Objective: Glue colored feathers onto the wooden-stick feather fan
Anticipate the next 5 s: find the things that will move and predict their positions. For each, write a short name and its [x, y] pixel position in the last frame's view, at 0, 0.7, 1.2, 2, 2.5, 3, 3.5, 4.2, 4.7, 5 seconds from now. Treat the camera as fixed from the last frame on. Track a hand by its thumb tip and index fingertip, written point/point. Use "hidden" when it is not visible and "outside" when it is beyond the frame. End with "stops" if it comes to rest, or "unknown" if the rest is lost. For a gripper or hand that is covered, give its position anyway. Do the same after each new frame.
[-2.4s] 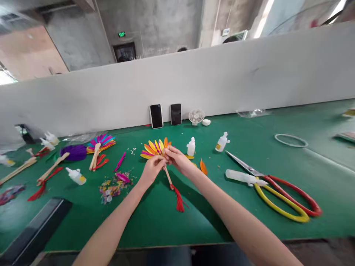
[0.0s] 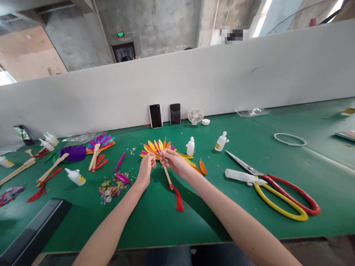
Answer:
small white glue bottle: [190, 147] [190, 147] [190, 147] [190, 147] [190, 147] [193, 141] [189, 138] [177, 143] [169, 149] [169, 149]
left hand: [154, 157]/[152, 161] [159, 156]/[157, 158] [143, 158]/[143, 164] [153, 150]/[154, 157] [153, 150]/[152, 156] [157, 153]/[152, 156] [161, 158]/[160, 156] [162, 161]/[163, 165] stops
right hand: [159, 151]/[163, 156] [159, 153]/[162, 155] [157, 157]/[161, 161] [156, 157]/[160, 162] [192, 143]/[195, 135] [188, 141]/[192, 141] [190, 133]/[186, 135] [179, 136]/[179, 140] [167, 146]/[171, 148] [168, 145]/[172, 148]

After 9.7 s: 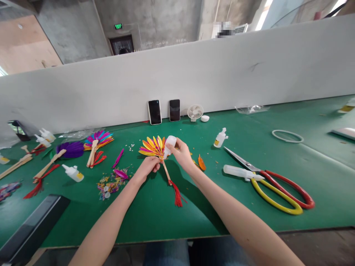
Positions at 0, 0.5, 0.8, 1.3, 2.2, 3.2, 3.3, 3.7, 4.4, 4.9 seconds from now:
small white glue bottle: [169, 146] [169, 145] [169, 146] [167, 146] [167, 146] [168, 145] [170, 144] [173, 142] [185, 139] [195, 136]
left hand: [159, 160]/[163, 164] [159, 160]/[163, 164] [159, 160]/[163, 164] [159, 160]/[163, 163] [159, 159]/[162, 162] [158, 158]/[162, 162] [158, 158]/[161, 161] [157, 157]/[159, 159] [156, 152]/[155, 154] [150, 148]/[150, 146]
right hand: [166, 143]/[168, 145] [166, 143]/[169, 146] [166, 143]/[170, 146] [164, 145]/[168, 147] [163, 145]/[168, 147] [165, 144]/[169, 146] [167, 143]/[170, 145] [169, 142]/[174, 144] [183, 136]/[184, 137] [197, 133]/[195, 135]

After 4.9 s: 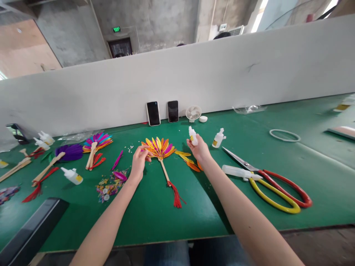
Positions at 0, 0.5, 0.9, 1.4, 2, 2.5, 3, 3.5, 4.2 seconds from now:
yellow, orange and magenta feather fan with wooden handle and red tassel: [160, 159] [160, 159] [160, 159] [160, 159] [160, 146] [162, 140] [161, 144] [159, 145] [158, 147]
small white glue bottle: [193, 137] [190, 138] [189, 140] stops
orange feather: [146, 148] [147, 149] [144, 149] [138, 148] [138, 148] [141, 148] [144, 149] [141, 148] [144, 151]
left hand: [149, 149]/[149, 147] [148, 150]/[150, 147] [150, 146]/[151, 151] [143, 144]/[142, 150] [143, 144]/[141, 150] [145, 145]/[144, 150] [146, 147]/[146, 152] [146, 147]/[146, 152] [153, 148]/[150, 150]
right hand: [196, 134]/[194, 136] [185, 143]/[190, 141] [181, 146]/[189, 141] [164, 150]/[169, 155] [163, 155]/[164, 156] [163, 149]/[164, 147] [161, 152]/[160, 150] [159, 149]/[159, 153] [158, 150]/[159, 154]

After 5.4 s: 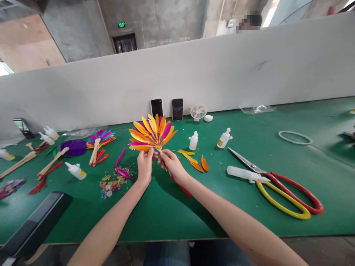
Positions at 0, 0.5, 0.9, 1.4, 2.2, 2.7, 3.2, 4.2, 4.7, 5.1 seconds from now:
yellow, orange and magenta feather fan with wooden handle and red tassel: [159, 147] [158, 147] [158, 147] [158, 147] [158, 147] [157, 147] [157, 148] [158, 147] [160, 146] [165, 144]

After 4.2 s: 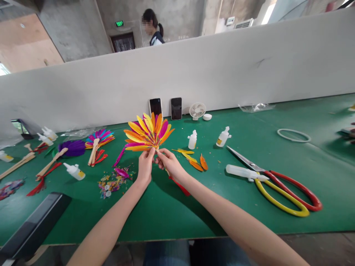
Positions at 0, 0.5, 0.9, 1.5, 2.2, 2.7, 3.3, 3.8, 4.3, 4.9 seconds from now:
yellow, orange and magenta feather fan with wooden handle and red tassel: [156, 146] [158, 145] [164, 143] [168, 142] [160, 146] [159, 147] stops
orange feather: [139, 149] [144, 152] [145, 151] [150, 150] [144, 148] [143, 149] [141, 148] [142, 150] [140, 149] [140, 148]
right hand: [157, 150]/[157, 155] [157, 150]/[159, 155] [159, 150]/[160, 151] [162, 149]/[166, 152] [161, 149]/[156, 151] [158, 150]/[156, 153] stops

